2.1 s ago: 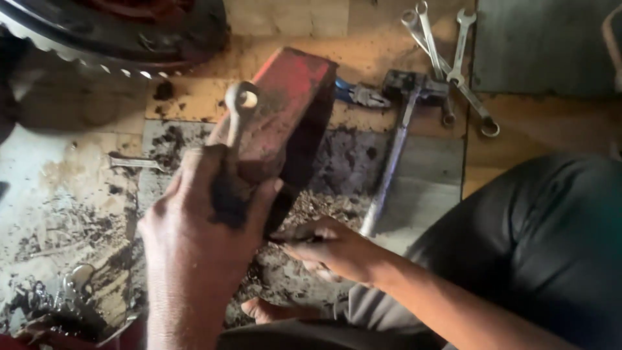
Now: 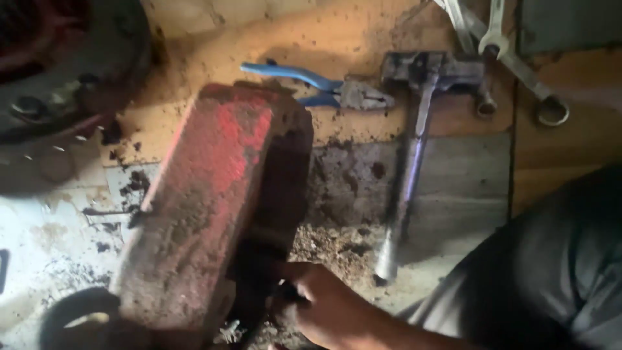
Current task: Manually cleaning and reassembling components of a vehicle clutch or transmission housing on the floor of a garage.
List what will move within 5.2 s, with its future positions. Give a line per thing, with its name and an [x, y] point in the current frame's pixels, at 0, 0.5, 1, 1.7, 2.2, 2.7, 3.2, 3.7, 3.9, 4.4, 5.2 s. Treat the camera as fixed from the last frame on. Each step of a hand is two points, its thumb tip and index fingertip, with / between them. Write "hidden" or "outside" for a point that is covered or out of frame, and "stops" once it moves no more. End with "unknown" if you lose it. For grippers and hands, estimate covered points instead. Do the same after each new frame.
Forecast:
flat metal scraper: [287, 291] [293, 275] [298, 260] hidden hidden hidden hidden hidden hidden [361, 281] hidden
right hand: [279, 311]/[262, 283] [308, 340]/[275, 305] [324, 310]/[324, 287] [297, 302]/[298, 277] [327, 235]/[325, 219] [369, 205]/[368, 191] [343, 234]/[343, 222] [321, 257]/[320, 243] [349, 289]/[339, 265] [361, 287]/[347, 270] [378, 240]/[368, 224]

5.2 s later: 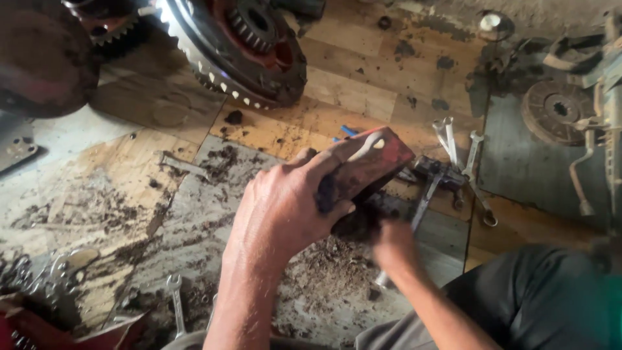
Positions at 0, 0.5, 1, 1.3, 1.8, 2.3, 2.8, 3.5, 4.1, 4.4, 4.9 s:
red metal housing with eye rod: [362, 175] [364, 172] [364, 174] [360, 173] [357, 173] [354, 173] [353, 168] [355, 180] [352, 178] [352, 179] [338, 189]
left hand: [346, 215]/[346, 149] [349, 213]/[341, 157] [349, 215]/[341, 156] [351, 212]/[342, 147] [348, 212]/[344, 140] [347, 208]/[339, 146] [341, 194]/[335, 152] [345, 216]/[334, 161] [346, 217]/[333, 165] [342, 218]/[330, 168] [324, 222]/[316, 168]
right hand: [373, 238]/[369, 227] [354, 228]/[345, 223] [369, 218]/[356, 204] [359, 216]/[350, 209] [354, 213]/[349, 201] [342, 208]/[333, 189] [385, 224]/[387, 221] [361, 228]/[361, 233] [353, 212]/[351, 201] [355, 212]/[355, 198] [350, 235]/[346, 220]

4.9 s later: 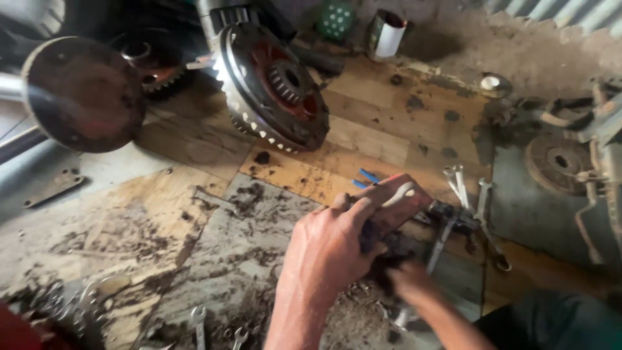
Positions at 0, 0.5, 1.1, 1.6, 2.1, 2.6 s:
red metal housing with eye rod: [391, 216] [417, 210] [450, 204] [444, 203] [443, 197] [417, 195]
flat metal scraper: hidden hidden hidden hidden [413, 219] [421, 205]
left hand: [377, 246]/[370, 197] outside [429, 222]/[422, 168] [426, 211]/[406, 184] [426, 219]/[404, 188] [407, 205]/[379, 194]
right hand: [384, 262]/[380, 246] [384, 195]/[384, 199] [428, 235]/[427, 208] [424, 220]/[411, 211] [416, 224]/[404, 212] [419, 228]/[419, 211]

